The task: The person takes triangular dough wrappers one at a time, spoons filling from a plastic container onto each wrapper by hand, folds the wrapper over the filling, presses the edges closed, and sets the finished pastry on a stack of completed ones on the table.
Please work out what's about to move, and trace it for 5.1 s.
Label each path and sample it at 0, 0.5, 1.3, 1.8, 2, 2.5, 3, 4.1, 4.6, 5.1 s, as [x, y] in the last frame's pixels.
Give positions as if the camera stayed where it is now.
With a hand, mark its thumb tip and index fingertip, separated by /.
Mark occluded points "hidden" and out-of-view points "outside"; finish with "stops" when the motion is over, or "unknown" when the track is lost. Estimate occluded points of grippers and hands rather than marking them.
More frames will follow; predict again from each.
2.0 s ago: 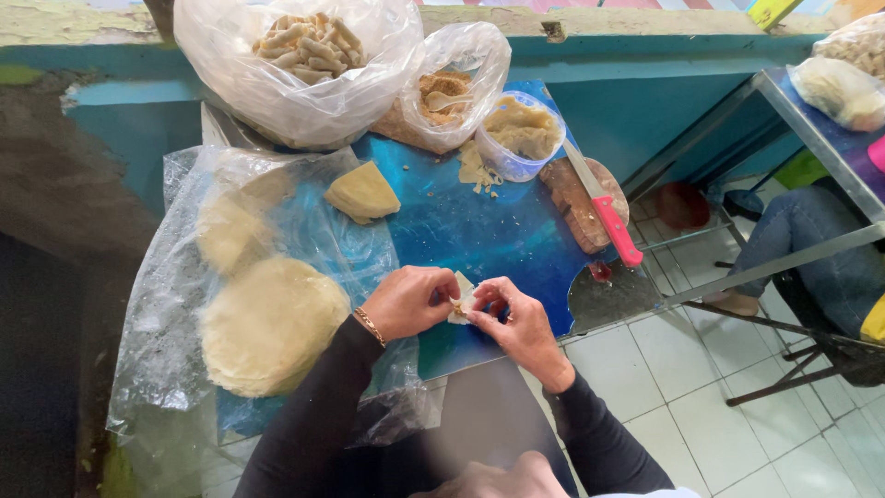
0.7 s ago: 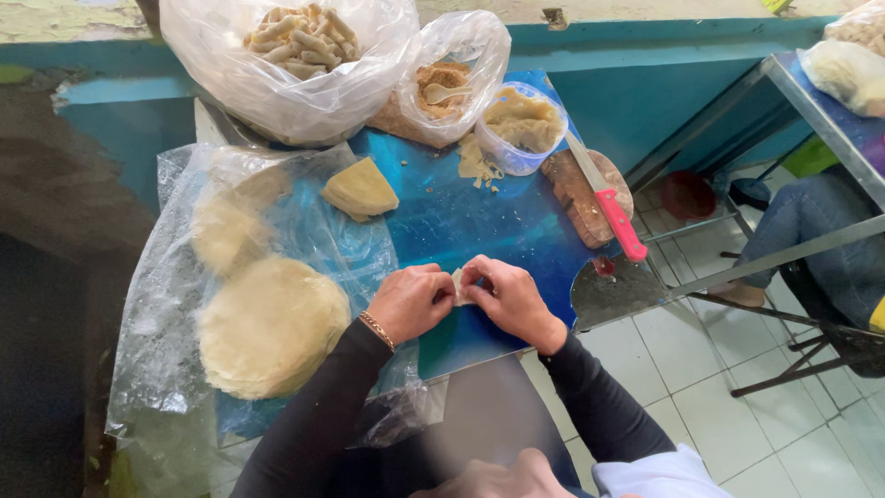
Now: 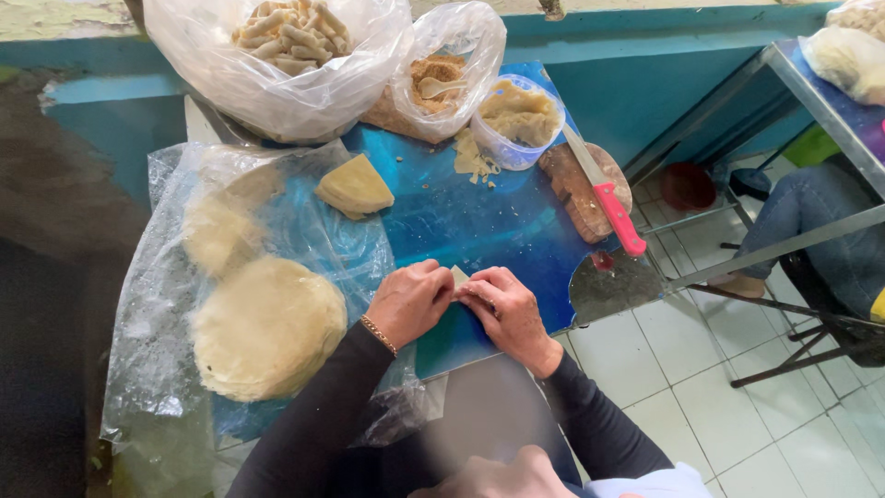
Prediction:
triangular dough wrapper: [459, 281] [457, 280] [459, 275] [458, 276] [459, 274] [456, 275] [458, 249] hidden hidden hidden
left hand: [449, 291]/[443, 290] [452, 288]/[446, 287] [450, 282]/[444, 280] [451, 280]/[445, 279] [451, 278]/[445, 277] [449, 272]/[446, 269] [434, 247]/[432, 243] [444, 262]/[448, 255] [430, 239]/[428, 237] [401, 233]/[391, 193]
right hand: [465, 296]/[462, 288] [461, 288]/[464, 280] [460, 285]/[465, 272] [462, 282]/[463, 273] [464, 283]/[466, 273] [461, 286]/[458, 272] [458, 264]/[458, 240] [354, 87]/[347, 78] [375, 193]/[376, 181] [377, 180]/[377, 171]

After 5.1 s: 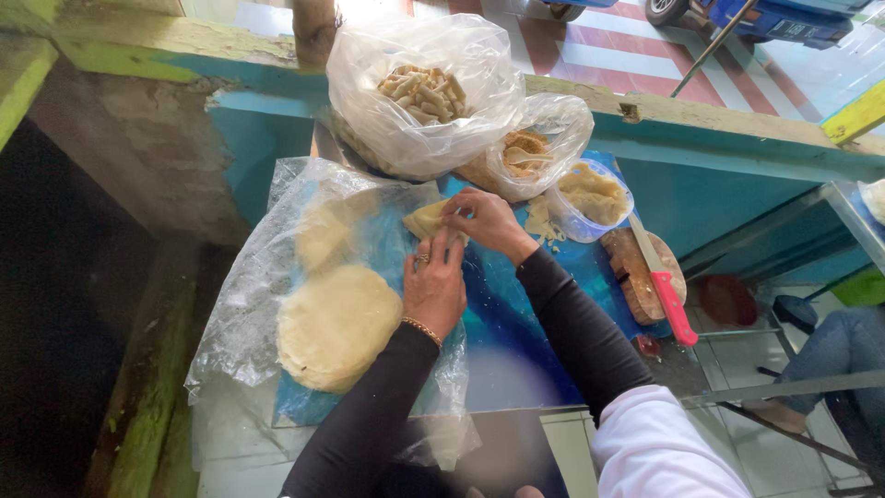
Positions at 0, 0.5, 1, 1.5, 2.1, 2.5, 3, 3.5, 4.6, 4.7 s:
triangular dough wrapper: [437, 217] [445, 218] [444, 216] [460, 211] [501, 315] [501, 331] [509, 336] stops
left hand: [456, 273]/[458, 235] [451, 273]/[450, 241] [448, 273]/[458, 226] [444, 266]/[441, 232] [463, 269]/[464, 256] [481, 319]/[480, 304] [485, 324]/[482, 322] stops
right hand: [445, 222]/[446, 214] [457, 207]/[453, 206] [458, 206]/[451, 211] [470, 185]/[461, 188] [515, 332]/[511, 323] [496, 354]/[503, 334] [558, 233]/[573, 207] [548, 222]/[568, 216] [559, 236]/[573, 218] [557, 237]/[572, 218]

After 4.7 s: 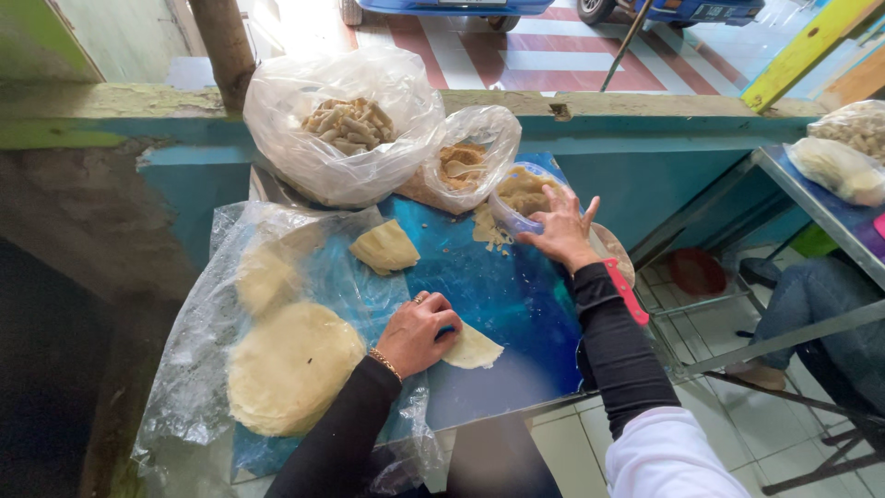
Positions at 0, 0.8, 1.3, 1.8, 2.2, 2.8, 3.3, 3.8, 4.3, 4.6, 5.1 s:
small clear plastic spoon: [456, 167] [456, 167] [456, 167] [456, 167] [456, 167] [456, 167] [456, 167] [456, 167] [465, 165] [469, 164] [485, 264]
left hand: [454, 335]/[453, 331] [452, 335]/[451, 322] [452, 338]/[451, 311] [453, 336]/[451, 310] [453, 339]/[451, 312] [452, 340]/[451, 314] [455, 341]/[454, 316] [460, 346]/[457, 324] [458, 351]/[456, 328] [455, 350]/[453, 326] [448, 327]/[445, 316]
right hand: [516, 240]/[528, 221] [490, 311]/[481, 292] [484, 340]/[458, 323] [497, 337]/[463, 320] [504, 332]/[479, 319] [511, 345]/[483, 337] [412, 162]/[404, 139] [521, 161]/[521, 146] [466, 159]/[467, 162] [491, 153]/[492, 154] [513, 258]/[506, 259]

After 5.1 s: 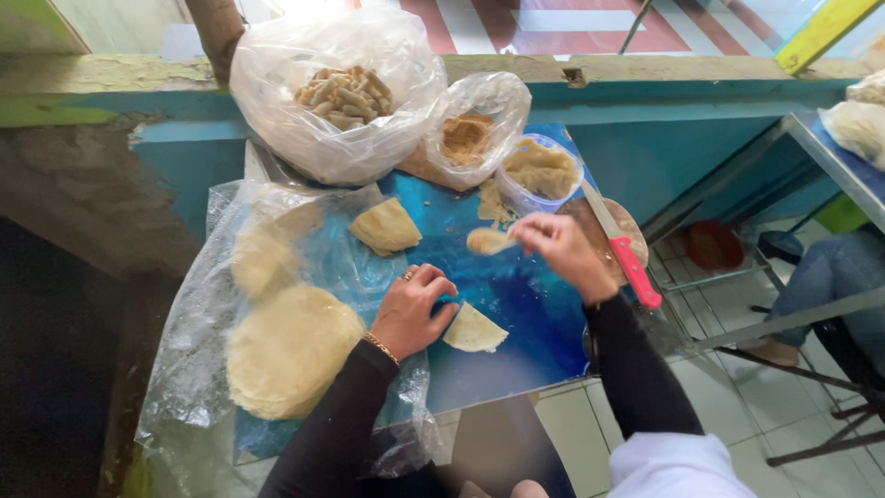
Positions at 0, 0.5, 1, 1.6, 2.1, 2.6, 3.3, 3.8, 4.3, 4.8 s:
small clear plastic spoon: [491, 242] [485, 317] [486, 316] [491, 318] [515, 226] [474, 147] [463, 148] stops
left hand: [453, 307]/[450, 295] [460, 313]/[451, 284] [468, 318]/[462, 287] [471, 325]/[467, 289] [462, 343]/[456, 325] [467, 348]/[459, 333] [452, 336]/[453, 328] [440, 330]/[433, 319] [450, 334]/[443, 328] [459, 344]/[458, 328]
right hand: [520, 235]/[513, 236] [505, 311]/[503, 306] [503, 312]/[503, 304] [513, 314]/[512, 307] [546, 226]/[537, 227] [494, 135]/[492, 135] [506, 326]/[507, 313] [490, 336]/[495, 327] [485, 343]/[486, 333] [483, 341]/[485, 326]

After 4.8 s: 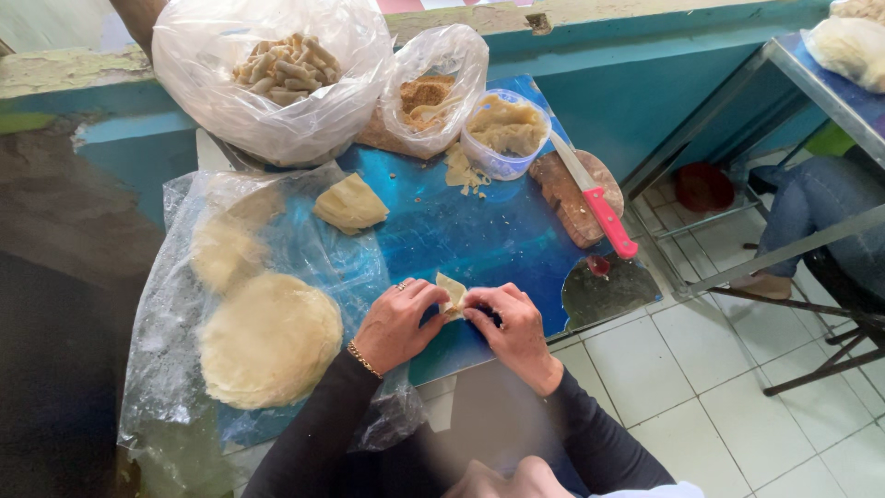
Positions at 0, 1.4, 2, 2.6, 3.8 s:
left hand: [444, 316]/[441, 301] [445, 317]/[446, 308] [451, 321]/[443, 308] [441, 291]/[435, 283] [439, 290]/[433, 291]
right hand: [467, 310]/[468, 295] [467, 313]/[461, 305] [468, 311]/[459, 300] [457, 291]/[455, 284] [448, 300]/[452, 290]

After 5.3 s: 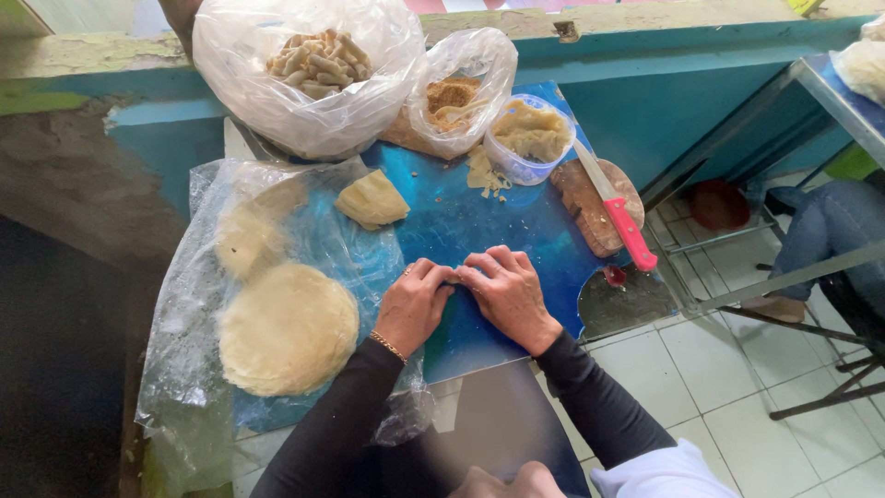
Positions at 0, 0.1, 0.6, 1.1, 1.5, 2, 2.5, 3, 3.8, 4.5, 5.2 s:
triangular dough wrapper: [454, 278] [457, 275] [458, 222] hidden hidden hidden hidden hidden hidden hidden hidden
triangular dough wrapper: hidden hidden hidden hidden [374, 195] [410, 179] [456, 271] [457, 288] [460, 296] [458, 288] [464, 286]
left hand: [447, 288]/[449, 275] [447, 287]/[452, 272] [433, 281]/[445, 259] [440, 284]/[449, 267] [430, 261]/[435, 248] [365, 194]/[365, 176] [389, 195]/[394, 188] [435, 281]/[420, 275] [448, 301]/[433, 272] [439, 303]/[422, 284] [450, 287]/[433, 279]
right hand: [470, 283]/[460, 272] [473, 285]/[459, 265] [458, 225]/[452, 208] [380, 95]/[376, 87] [383, 207]/[384, 195] [423, 156]/[412, 157] [474, 287]/[468, 281] [490, 291]/[480, 274] [453, 276]/[447, 264] [463, 244]/[457, 230] [515, 184]/[526, 163]

